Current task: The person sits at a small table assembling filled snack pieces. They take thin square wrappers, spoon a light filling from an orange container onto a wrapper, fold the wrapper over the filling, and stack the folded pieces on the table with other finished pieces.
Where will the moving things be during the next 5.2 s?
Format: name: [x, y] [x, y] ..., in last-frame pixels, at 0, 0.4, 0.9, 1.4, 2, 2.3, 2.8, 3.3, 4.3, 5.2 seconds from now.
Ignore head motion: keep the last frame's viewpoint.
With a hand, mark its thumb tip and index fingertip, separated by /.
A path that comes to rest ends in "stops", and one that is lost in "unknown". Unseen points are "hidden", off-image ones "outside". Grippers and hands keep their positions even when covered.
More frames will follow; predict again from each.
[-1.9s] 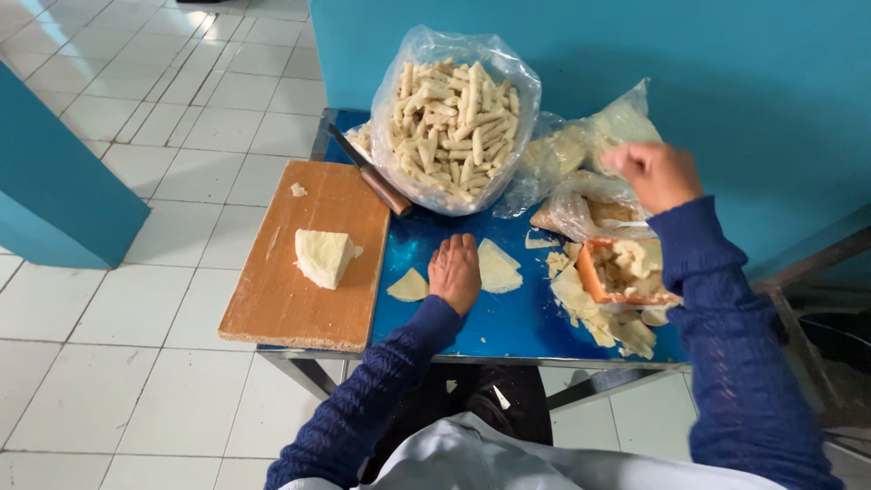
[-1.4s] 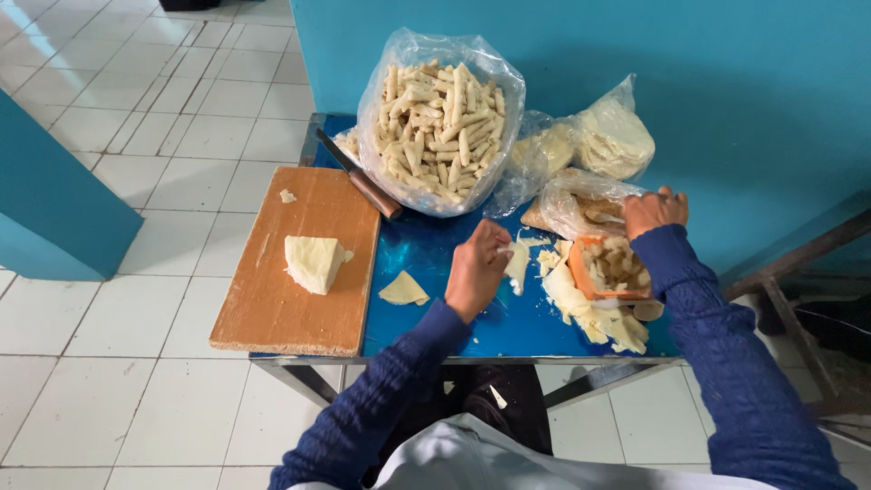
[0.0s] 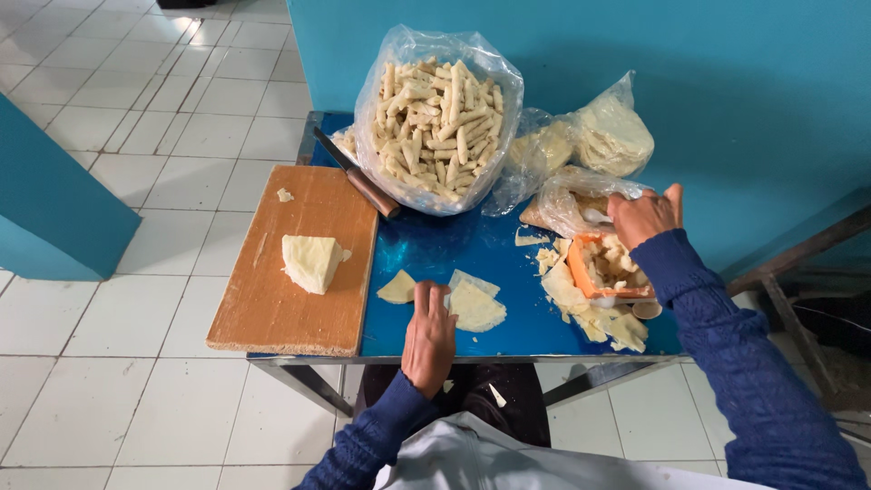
small white spoon: [599, 216] [603, 218] [604, 220] [600, 232] [488, 307] [494, 314] [595, 226] [614, 222] stops
left hand: [453, 318]/[446, 289] [454, 316]/[445, 311] [454, 321]/[460, 306] [455, 312]/[446, 289] [459, 312]/[454, 297] [459, 314]/[456, 294] [466, 320]/[461, 294] [463, 331]/[466, 303] [473, 337]/[471, 310] [469, 323]/[470, 319]
right hand: [618, 206]/[608, 215] [620, 217]/[616, 222] [615, 210]/[603, 218] [614, 228]/[603, 225] [522, 313]/[519, 309] [536, 329]/[515, 314] [623, 240]/[616, 240] [515, 321]/[515, 312] [495, 321]/[488, 313] [489, 309]/[489, 306]

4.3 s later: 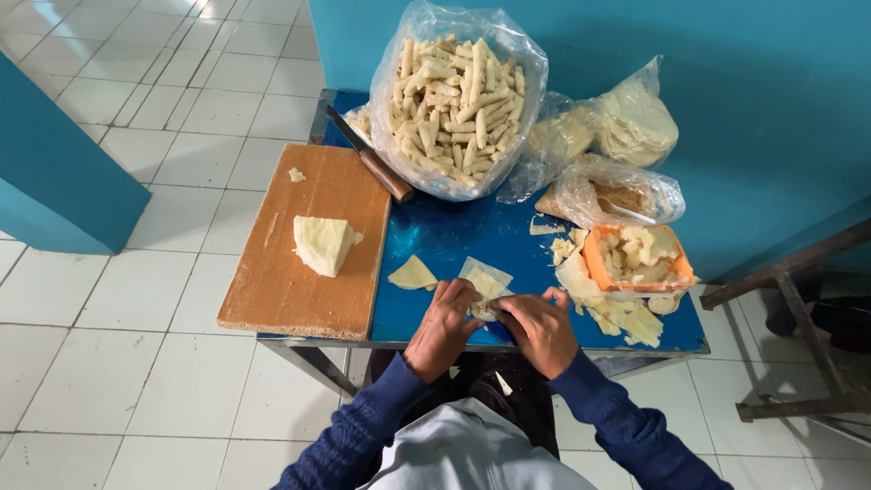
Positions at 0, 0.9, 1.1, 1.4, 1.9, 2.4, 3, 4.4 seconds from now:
pale triangular wrapper: [412, 275] [412, 275] [412, 275] [412, 275] [412, 275] [412, 275] [412, 275] [436, 269]
left hand: [481, 325]/[480, 298] [478, 311]/[479, 307] [476, 292]/[476, 291] [475, 296]/[474, 293] [480, 301]/[476, 290] [477, 298]/[474, 287] [467, 306]/[468, 287] [436, 271]/[429, 261]
right hand: [504, 310]/[497, 302] [498, 297]/[498, 294] [491, 291]/[491, 285] [489, 303]/[487, 293] [486, 299]/[490, 294] [483, 298]/[489, 290] [504, 298]/[485, 276] [479, 239]/[467, 220]

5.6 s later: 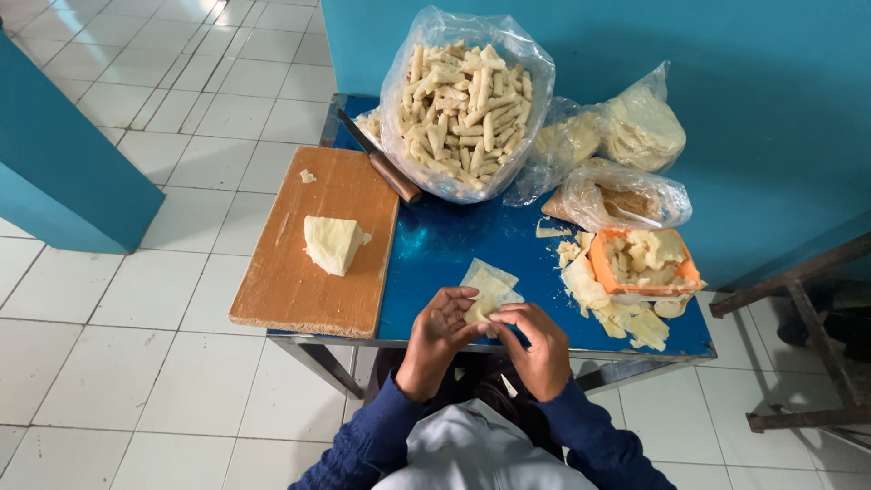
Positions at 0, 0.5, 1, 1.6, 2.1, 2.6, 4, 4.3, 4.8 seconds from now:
pale triangular wrapper: hidden [508, 311] [436, 318] [464, 325] [556, 318] [565, 323] stops
small wrapper scrap: hidden hidden hidden hidden hidden [576, 271] [514, 310] [528, 312] [568, 291]
left hand: [485, 323]/[476, 293] [455, 325]/[457, 298] [431, 326]/[434, 287] [453, 312]/[450, 291] [474, 331]/[475, 310] [454, 326]/[470, 312] [518, 363]/[505, 307] stops
right hand: [493, 325]/[497, 316] [539, 297]/[535, 300] [502, 321]/[491, 310] [500, 338]/[493, 306] [560, 318]/[561, 294] [581, 285]/[588, 287] [529, 307]/[527, 303] [547, 312]/[554, 312] [594, 301]/[582, 288]

